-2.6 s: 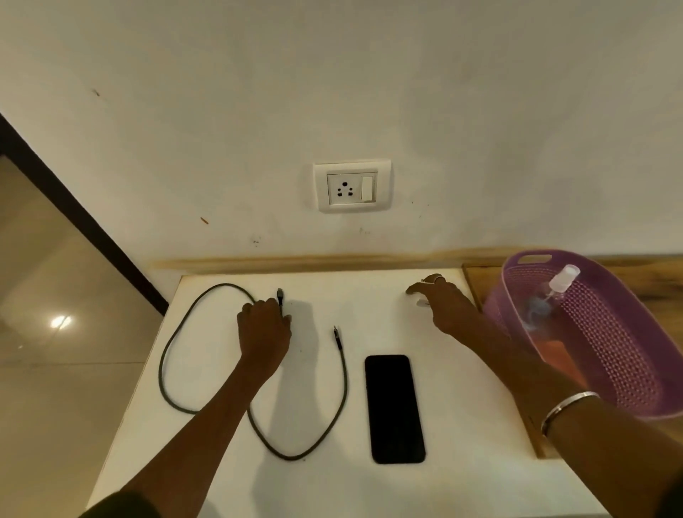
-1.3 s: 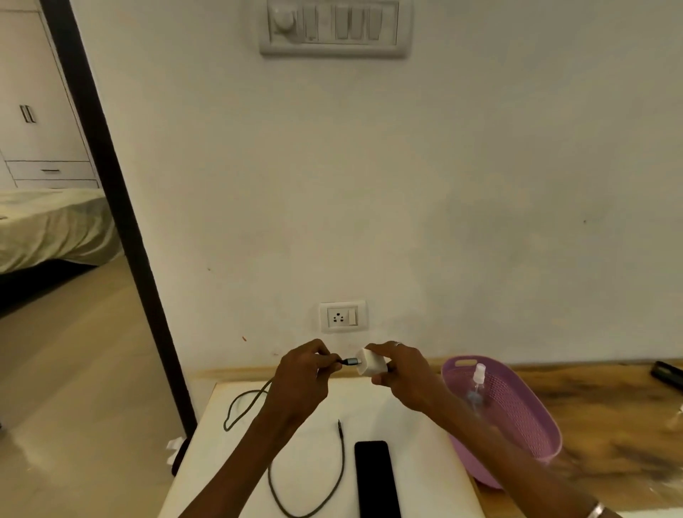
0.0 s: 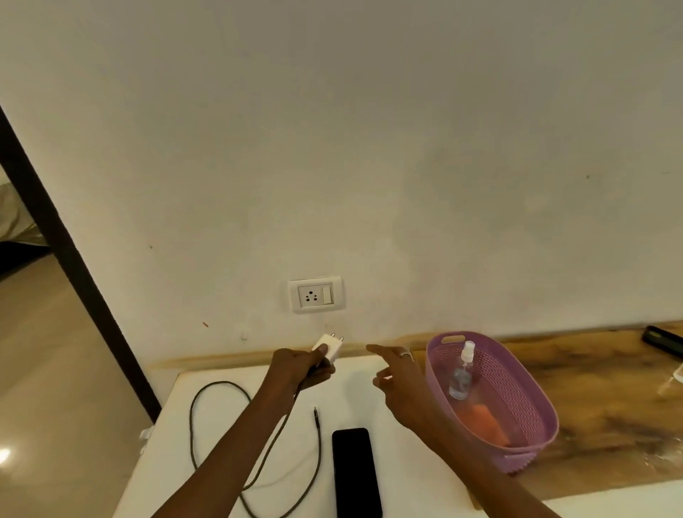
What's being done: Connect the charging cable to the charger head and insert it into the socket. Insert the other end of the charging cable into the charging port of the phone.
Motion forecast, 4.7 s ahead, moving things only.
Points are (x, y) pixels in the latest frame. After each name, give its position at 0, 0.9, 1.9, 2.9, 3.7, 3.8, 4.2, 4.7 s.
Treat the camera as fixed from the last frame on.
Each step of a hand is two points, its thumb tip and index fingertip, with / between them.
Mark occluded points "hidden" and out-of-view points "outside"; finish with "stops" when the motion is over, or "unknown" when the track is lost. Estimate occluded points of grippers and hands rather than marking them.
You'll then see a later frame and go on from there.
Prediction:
black charging cable: (203, 438) (217, 417) (245, 448) (224, 447) (232, 458) (236, 469) (251, 505) (262, 506)
white charger head: (328, 347) (311, 303) stops
black smartphone: (356, 475) (356, 475) (356, 475) (355, 472) (375, 402) (372, 386) (366, 388) (373, 396)
left hand: (326, 351)/(327, 366) (315, 304)/(314, 313) (317, 430)/(310, 444) (293, 445)/(305, 446) (311, 433)/(321, 442) (322, 447)/(333, 453) (352, 441)/(352, 435) (361, 453)/(362, 450)
right hand: (383, 378)/(369, 348) (367, 424)/(355, 412) (347, 457)/(371, 447) (328, 480)/(369, 442) (408, 378)/(359, 384) (398, 373)/(356, 372) (383, 374)/(351, 367) (397, 378)/(358, 372)

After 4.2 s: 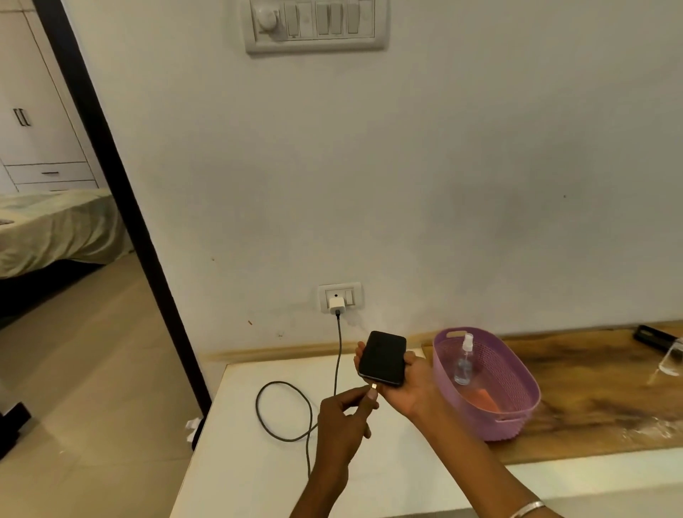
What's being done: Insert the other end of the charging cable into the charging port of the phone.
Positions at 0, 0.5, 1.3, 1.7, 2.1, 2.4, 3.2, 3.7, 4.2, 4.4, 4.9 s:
black smartphone: (383, 358) (387, 363) (384, 366) (410, 385) (391, 423) (384, 425) (381, 430) stops
left hand: (374, 389)/(373, 387) (380, 400)/(381, 399) (386, 412)/(378, 410) (322, 490)/(325, 482) (300, 481)/(315, 479) (302, 477)/(316, 474) (305, 462)/(321, 462) (313, 398)/(322, 391) (326, 362)/(328, 357) (326, 362)/(328, 358) (333, 355)/(334, 350)
right hand: (396, 349)/(372, 346) (406, 352)/(377, 349) (409, 354)/(378, 353) (422, 370)/(399, 378) (393, 402)/(389, 417) (377, 406)/(391, 408) (364, 435)/(397, 413) (381, 370)/(387, 358) (360, 332)/(352, 298) (360, 334)/(351, 300) (366, 331)/(359, 301)

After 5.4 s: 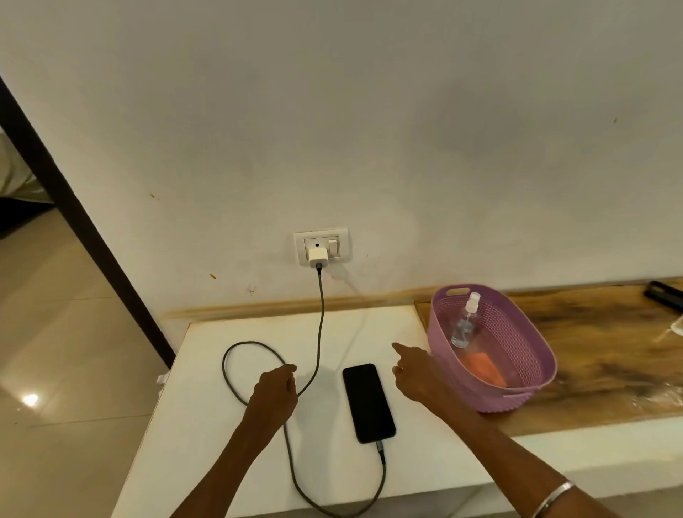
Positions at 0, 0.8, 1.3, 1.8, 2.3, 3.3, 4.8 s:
black charging cable: (295, 395) (291, 399) (300, 394) (304, 389) (304, 388) (301, 380) (298, 370)
black smartphone: (368, 403) (368, 403) (369, 400) (363, 381) (357, 358) (355, 348) (355, 348)
left hand: (289, 376)/(294, 368) (290, 390)/(288, 389) (294, 384)/(298, 377) (296, 385)/(305, 378) (296, 383)/(309, 371) (319, 307)/(331, 314) (275, 410)/(291, 359)
right hand: (395, 366)/(395, 343) (377, 450)/(400, 422) (376, 458)/(392, 415) (368, 435)/(387, 397) (363, 405)/(380, 372) (354, 391)/(383, 363) (347, 414)/(365, 394)

